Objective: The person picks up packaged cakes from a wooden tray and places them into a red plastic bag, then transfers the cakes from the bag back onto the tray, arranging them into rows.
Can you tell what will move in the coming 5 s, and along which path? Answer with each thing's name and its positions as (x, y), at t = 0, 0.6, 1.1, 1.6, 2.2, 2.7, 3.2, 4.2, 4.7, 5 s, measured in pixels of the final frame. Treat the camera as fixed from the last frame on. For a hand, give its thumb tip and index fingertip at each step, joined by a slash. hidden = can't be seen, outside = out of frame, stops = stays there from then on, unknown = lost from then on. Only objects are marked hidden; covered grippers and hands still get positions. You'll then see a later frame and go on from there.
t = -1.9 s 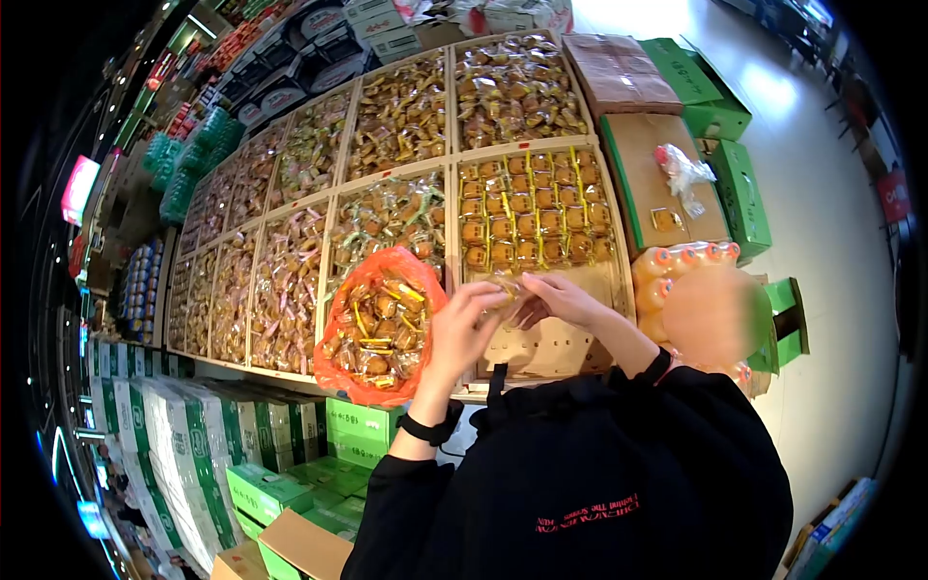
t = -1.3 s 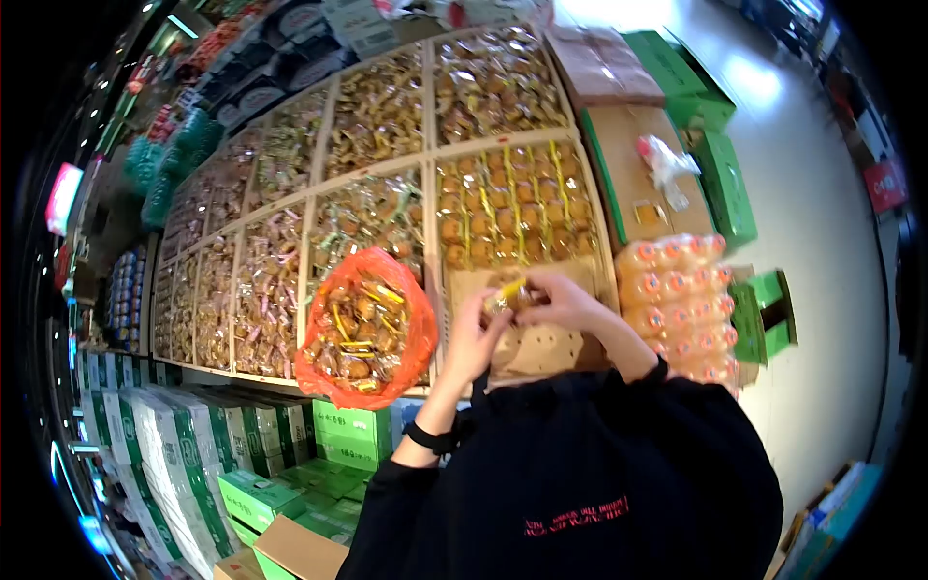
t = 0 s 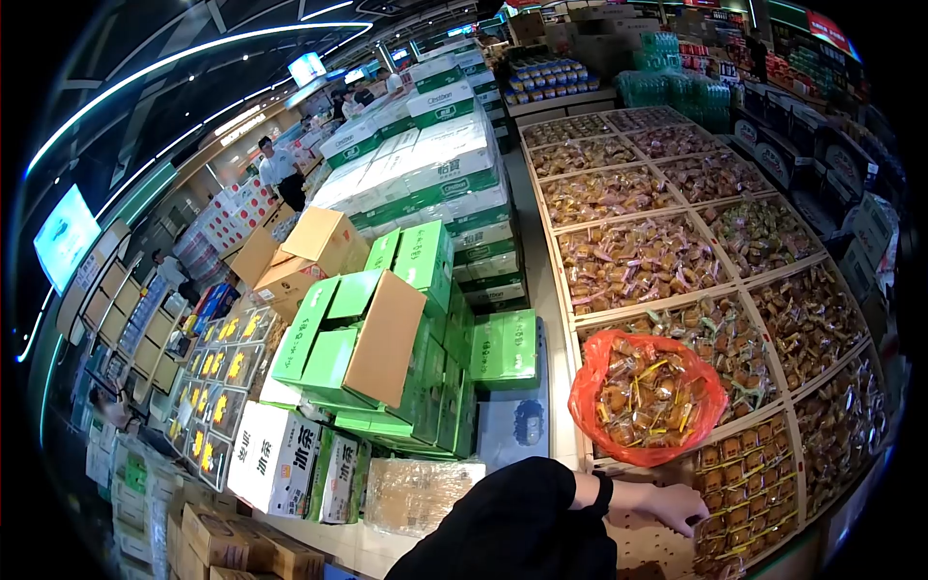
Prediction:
wrapped golden cake with yellow edge: hidden hidden hidden hidden hidden (617, 400) (677, 493) (699, 456) (708, 455) (709, 458)
left hand: (686, 533)/(688, 517) (675, 518)/(678, 503) (664, 489)/(669, 479) (659, 485)/(664, 474) (646, 404)/(655, 388) (624, 403)/(629, 379) (681, 482)/(687, 473) (706, 456)/(698, 453) (710, 456)/(703, 459) (701, 491)/(701, 487)
right hand: (723, 561)/(735, 552) (720, 553)/(723, 546) (712, 559)/(706, 565) (713, 554)/(699, 555) (689, 548)/(680, 549) (692, 553)/(686, 548) (676, 531)/(686, 517) (672, 566)/(672, 562) (688, 553)/(680, 553) (687, 565)/(680, 562)

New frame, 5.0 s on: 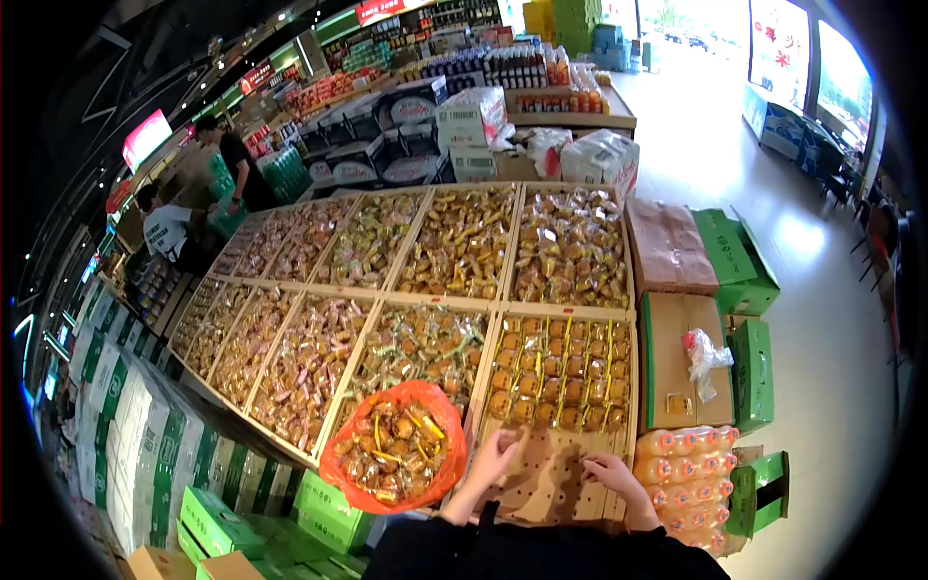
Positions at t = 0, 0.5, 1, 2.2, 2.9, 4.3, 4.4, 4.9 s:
wrapped golden cake with yellow edge: hidden hidden (387, 470) (502, 485) (530, 484) (523, 408) stops
left hand: (511, 436)/(509, 434) (415, 466)/(405, 450) (385, 481)/(376, 470) (482, 485)/(493, 484) (531, 495)/(529, 488) (493, 430)/(490, 420) (445, 433)/(438, 424) (427, 456)/(420, 443)
right hand: (585, 461)/(581, 464) (578, 462)/(572, 462) (585, 459)/(579, 460) (511, 492)/(509, 471) (540, 493)/(541, 475) (583, 464)/(580, 459) (585, 464)/(581, 458) (585, 473)/(581, 466)

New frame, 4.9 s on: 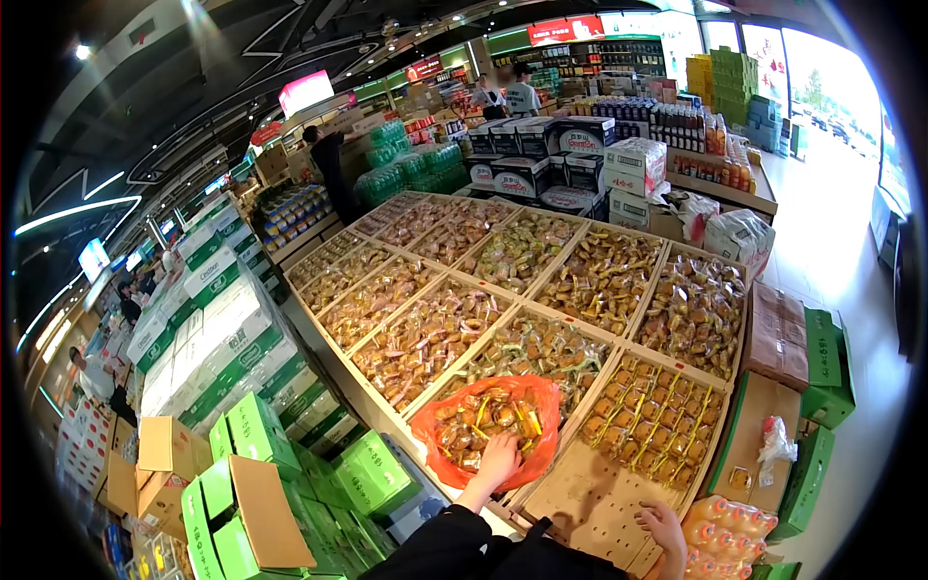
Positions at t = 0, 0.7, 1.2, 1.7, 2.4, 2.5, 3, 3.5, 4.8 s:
wrapped golden cake with yellow edge: hidden (517, 446) (536, 438) (617, 477) (610, 472) (611, 468) (631, 474) (627, 467) (630, 451)
left hand: (517, 446)/(517, 433) (527, 462)/(526, 456) (543, 441)/(535, 427) (609, 473)/(612, 460) (604, 463)/(600, 472) (606, 471)/(606, 468) (604, 476)/(627, 468) (631, 474)/(627, 473) (607, 451)/(608, 449)
right hand: (645, 509)/(643, 502) (641, 512)/(641, 504) (633, 494)/(632, 484) (615, 491)/(616, 486) (636, 477)/(622, 487) (638, 474)/(626, 478) (636, 476)/(632, 470) (644, 478)/(653, 461) (663, 492)/(659, 487)

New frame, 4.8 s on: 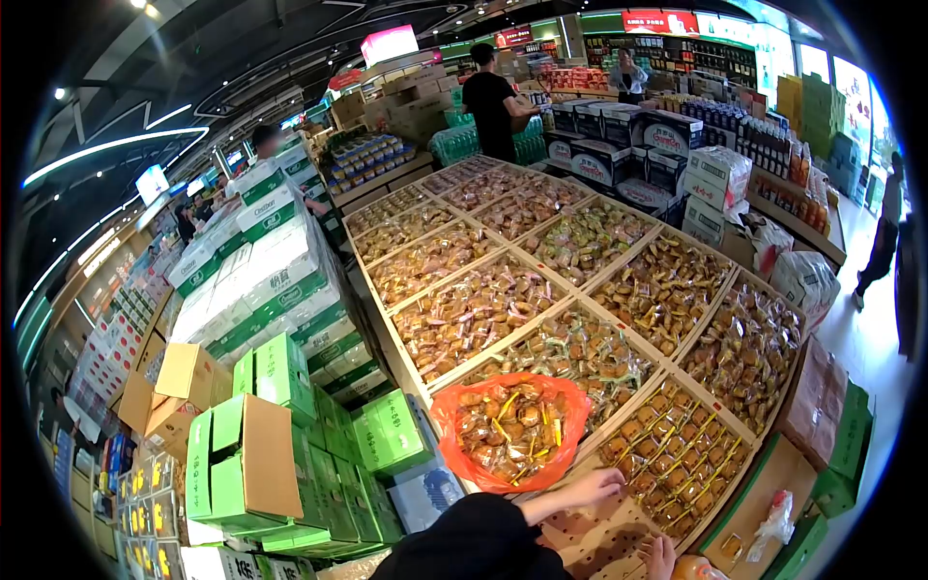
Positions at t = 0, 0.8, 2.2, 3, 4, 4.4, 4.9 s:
wrapped golden cake with yellow edge: hidden (519, 454) (629, 529) (658, 527) (654, 524) (662, 485) (659, 493)
left hand: (619, 482)/(622, 479) (523, 473)/(524, 453) (627, 531)/(632, 515) (643, 535)/(660, 518) (650, 524)/(654, 515) (664, 493)/(664, 473) (655, 500)/(676, 480)
right hand: (657, 541)/(656, 534) (646, 550)/(648, 540) (631, 540)/(635, 532) (676, 533)/(671, 521) (643, 557)/(670, 540) (645, 567)/(660, 552) (647, 557)/(655, 544)

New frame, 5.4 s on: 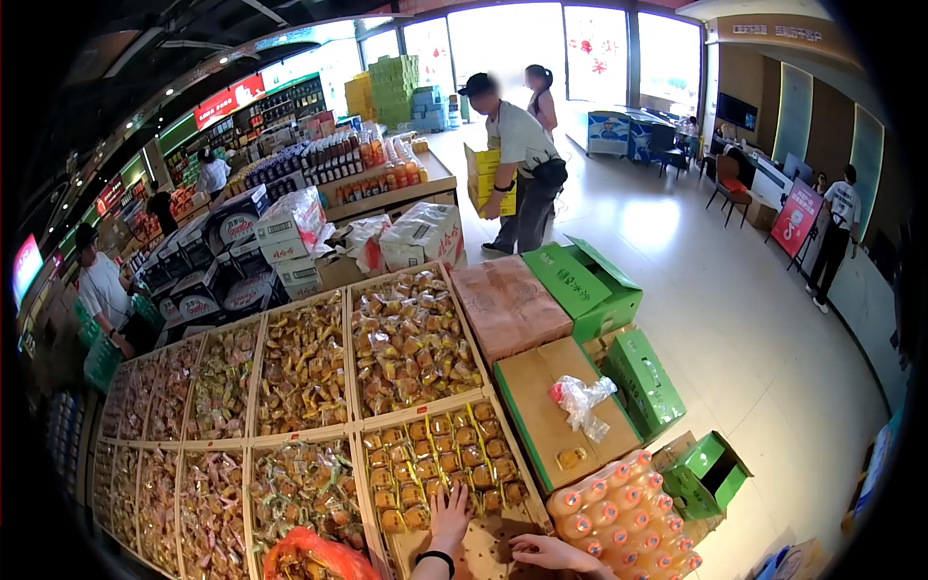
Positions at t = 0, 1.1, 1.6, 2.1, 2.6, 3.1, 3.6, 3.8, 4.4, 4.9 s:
wrapped golden cake with yellow edge: hidden hidden hidden hidden hidden hidden hidden outside outside (459, 565)
left hand: (472, 506)/(465, 482) outside outside outside outside/(287, 579) outside outside outside outside (451, 573)/(444, 560)
right hand: (515, 554)/(511, 541) (470, 527)/(470, 518) (471, 526)/(466, 517) (443, 525)/(440, 516) (458, 554)/(451, 546) (459, 568)/(451, 554) (496, 564)/(490, 553) (490, 565)/(485, 554) (476, 558)/(466, 561) (487, 559)/(486, 555)

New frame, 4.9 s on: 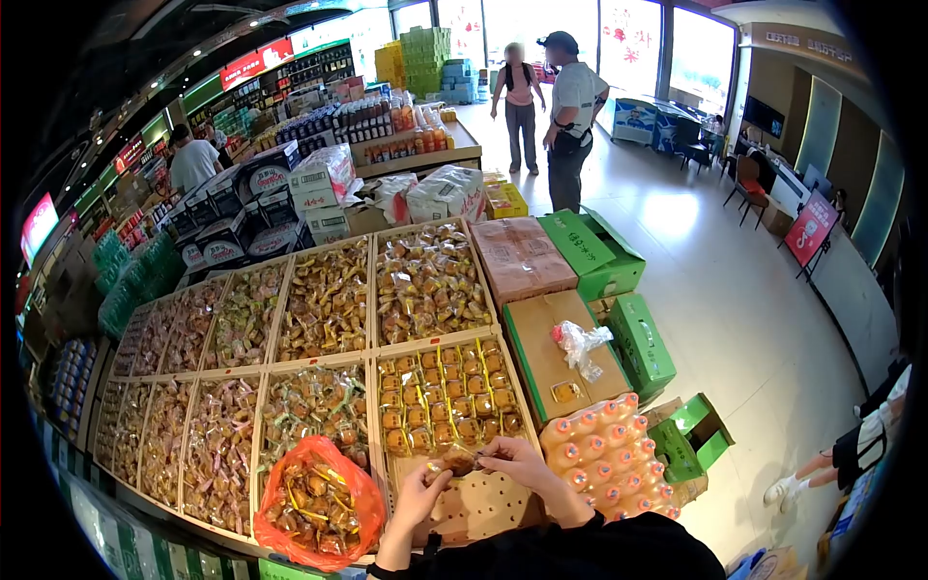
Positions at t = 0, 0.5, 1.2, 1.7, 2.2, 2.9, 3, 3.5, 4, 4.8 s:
wrapped golden cake with yellow edge: (457, 463) (469, 452) (493, 451) (489, 462) (489, 419) stops
left hand: (449, 470)/(444, 458) (449, 453)/(454, 461) (491, 472)/(480, 432) (486, 466)/(487, 456) (483, 425)/(467, 414) (458, 436)/(473, 417) (459, 436)/(473, 418) (446, 457)/(449, 434) (346, 500)/(343, 485) (331, 523)/(315, 507)
right hand: (483, 457)/(482, 455) (500, 443)/(500, 449) (482, 460)/(473, 460) (507, 462)/(509, 474) (493, 418)/(497, 418) (494, 423)/(501, 438) (494, 424)/(504, 435) (482, 440)/(479, 420) (480, 454)/(473, 423) (493, 481)/(488, 472)

